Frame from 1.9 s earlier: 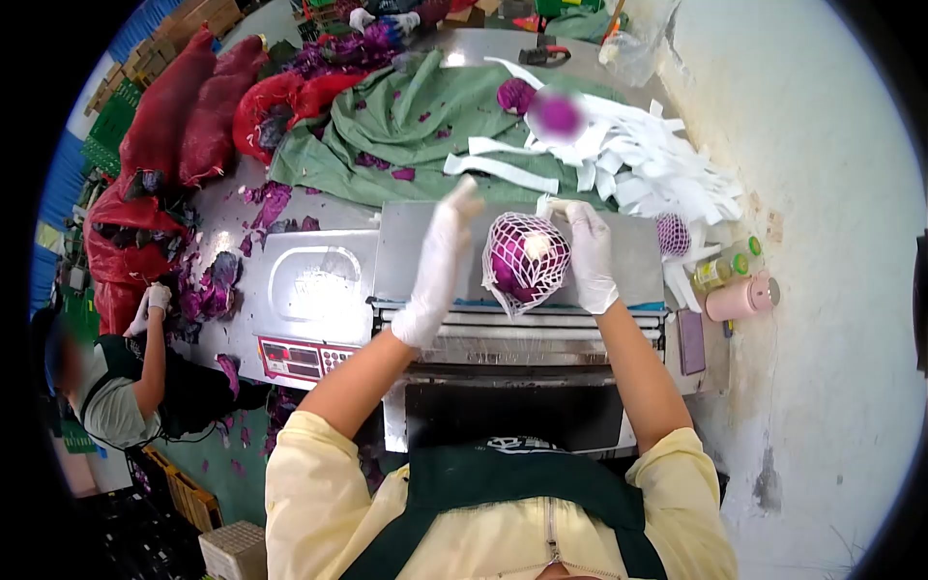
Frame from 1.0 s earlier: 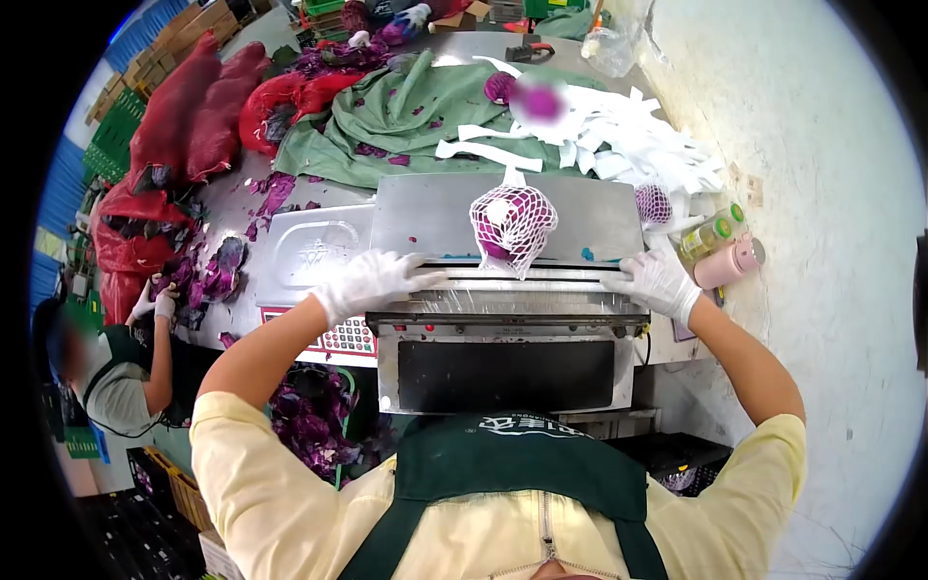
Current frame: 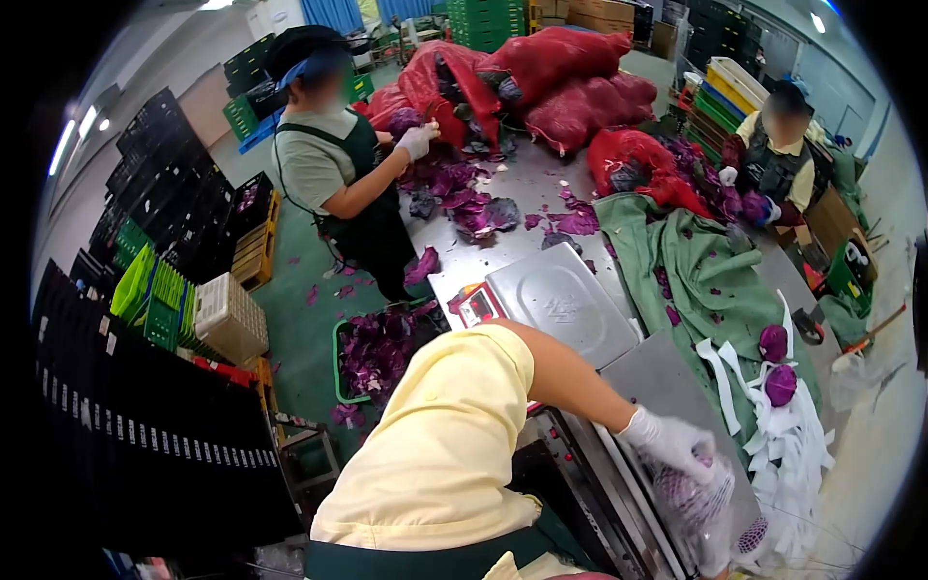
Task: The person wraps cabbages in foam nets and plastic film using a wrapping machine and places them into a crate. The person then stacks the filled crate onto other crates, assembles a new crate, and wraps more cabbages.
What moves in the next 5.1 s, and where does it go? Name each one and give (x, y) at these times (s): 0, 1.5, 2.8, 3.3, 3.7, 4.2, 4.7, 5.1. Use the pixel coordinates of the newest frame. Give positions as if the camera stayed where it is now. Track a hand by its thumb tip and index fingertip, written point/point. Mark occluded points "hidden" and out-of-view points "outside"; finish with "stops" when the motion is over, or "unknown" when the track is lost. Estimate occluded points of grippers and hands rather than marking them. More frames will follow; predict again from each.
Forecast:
purple cabbage in white foam net: (693, 489) (519, 574) outside outside hidden hidden hidden hidden
purple cabbage: (780, 384) (780, 384) (780, 384) (780, 384) (780, 384) (780, 384) (780, 384) (823, 387)
clear plastic film sheet: (693, 500) (512, 579) outside outside hidden hidden hidden hidden
left hand: (700, 484)/(707, 453) (491, 560)/(492, 559) outside outside (623, 557)/(628, 552) (772, 350)/(775, 337) (810, 362)/(829, 346) (807, 385)/(828, 363)
right hand: (667, 513)/(689, 492) outside outside outside outside outside/(642, 575) outside/(658, 576) outside/(662, 577)

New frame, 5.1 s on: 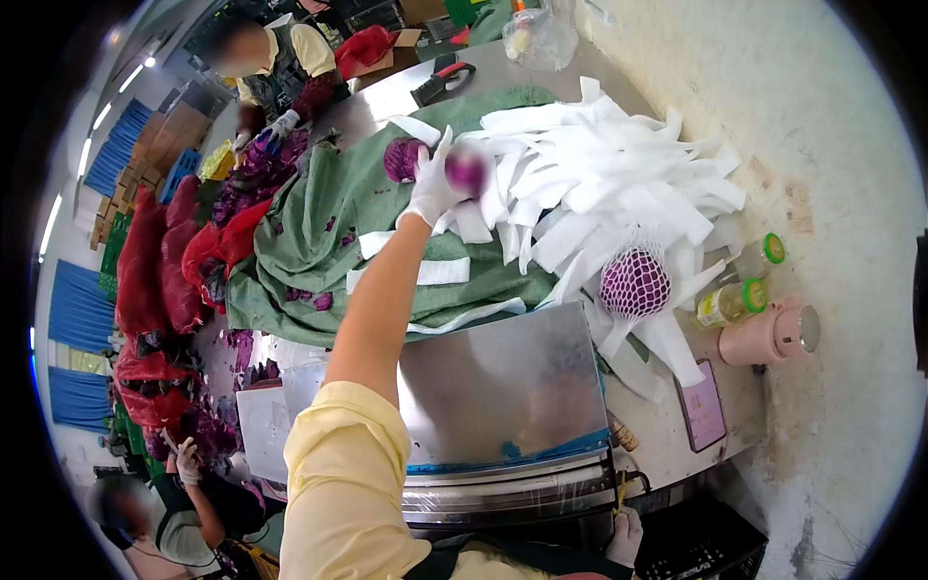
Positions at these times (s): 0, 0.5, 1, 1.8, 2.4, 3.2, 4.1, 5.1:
purple cabbage: (464, 170) (303, 250) (245, 455) (264, 484) (255, 480) (255, 480) (241, 523) outside
white foam net sleeve: hidden hidden hidden outside outside (255, 554) (233, 519) outside
left hand: (469, 185)/(451, 138) (280, 260)/(269, 238) (237, 478)/(207, 468) (262, 531)/(246, 521) outside (248, 563)/(255, 563) (216, 519)/(222, 514) outside
right hand: (622, 516)/(614, 514) (647, 513)/(648, 503) (609, 228)/(624, 198) outside outside (254, 546)/(255, 545) (224, 507)/(223, 501) outside

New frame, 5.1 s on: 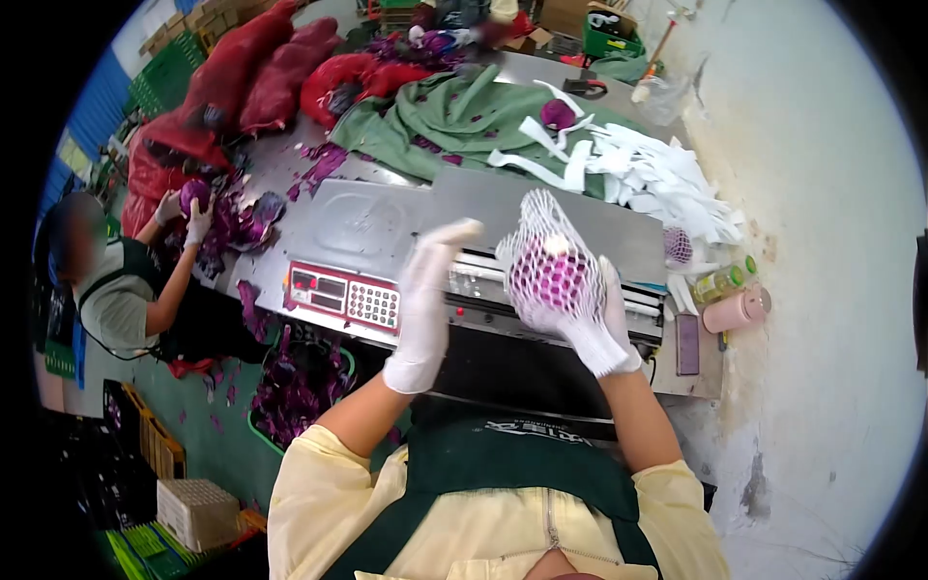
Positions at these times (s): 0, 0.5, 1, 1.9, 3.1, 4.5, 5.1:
purple cabbage: (551, 278) (578, 219) (578, 223) (615, 207) (561, 372) (505, 430) (495, 412)
white foam net sleeve: (554, 273) (580, 221) (580, 225) (620, 208) (561, 372) (506, 430) (495, 412)
clear plastic film sheet: hidden hidden hidden (609, 265) (563, 364) (504, 428) (503, 411)
left hand: (453, 247)/(461, 223) (573, 176)/(569, 182) (568, 179)/(565, 185) (533, 222)/(533, 231) (524, 380)/(518, 361) (489, 351)/(518, 395) (507, 362)/(518, 366)
right hand: (602, 256)/(552, 244) (603, 200)/(599, 194) (607, 201)/(595, 200) (687, 277)/(685, 278) (606, 377)/(577, 386) (539, 379)/(553, 390) (564, 386)/(558, 379)

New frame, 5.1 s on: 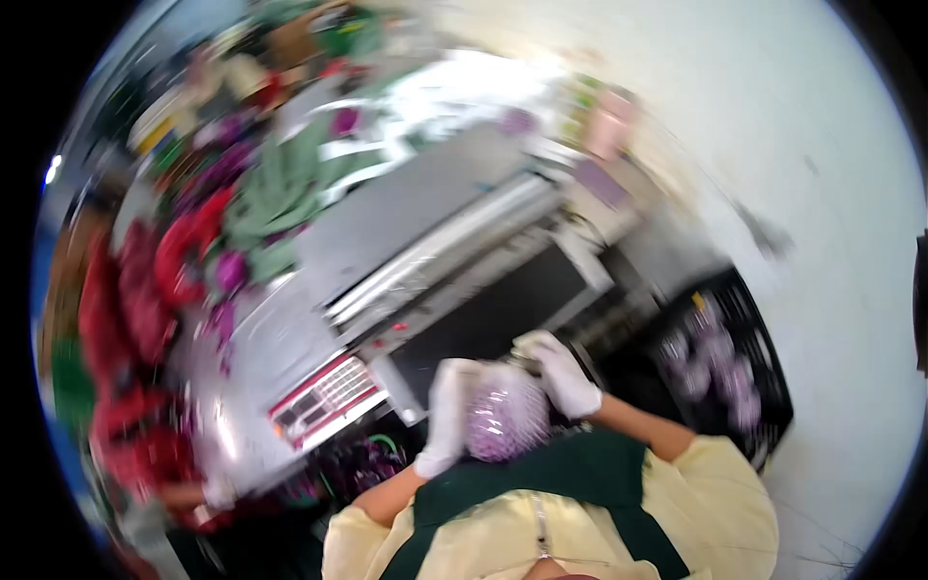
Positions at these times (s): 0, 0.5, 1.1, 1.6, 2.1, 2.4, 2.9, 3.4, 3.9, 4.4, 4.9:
purple cabbage: (502, 412) (749, 357) (732, 387) hidden hidden hidden hidden hidden hidden hidden hidden
white foam net sleeve: (502, 412) (749, 357) (732, 387) hidden hidden hidden hidden hidden hidden hidden hidden
purple cabbage with white stem: (229, 271) (229, 271) (229, 271) (229, 271) (233, 288) (232, 294) (267, 351) (267, 355) (280, 381) stops
white foam net sleeve: hidden hidden hidden hidden hidden hidden hidden hidden (404, 96) (431, 290) (496, 390)
clear plastic film sheet: (502, 409) (759, 357) (736, 385) hidden hidden hidden hidden hidden hidden hidden hidden
left hand: (462, 377)/(480, 367) (740, 308)/(733, 300) (648, 315)/(640, 307) (264, 342)/(245, 337) (245, 291)/(215, 269) (229, 284)/(206, 293) (262, 337)/(232, 353) (259, 342)/(236, 364) (274, 368)/(261, 358) (422, 303)/(425, 301) (409, 388)/(403, 373)
right hand: (529, 345)/(520, 345) (768, 355)/(764, 342) (743, 365)/(757, 358) (592, 292)/(597, 290) (586, 286)/(586, 286) (584, 283)/(581, 285) (591, 259)/(593, 255) (458, 108)/(453, 107) (407, 83)/(403, 83) (410, 236)/(407, 253) (450, 373)/(457, 383)

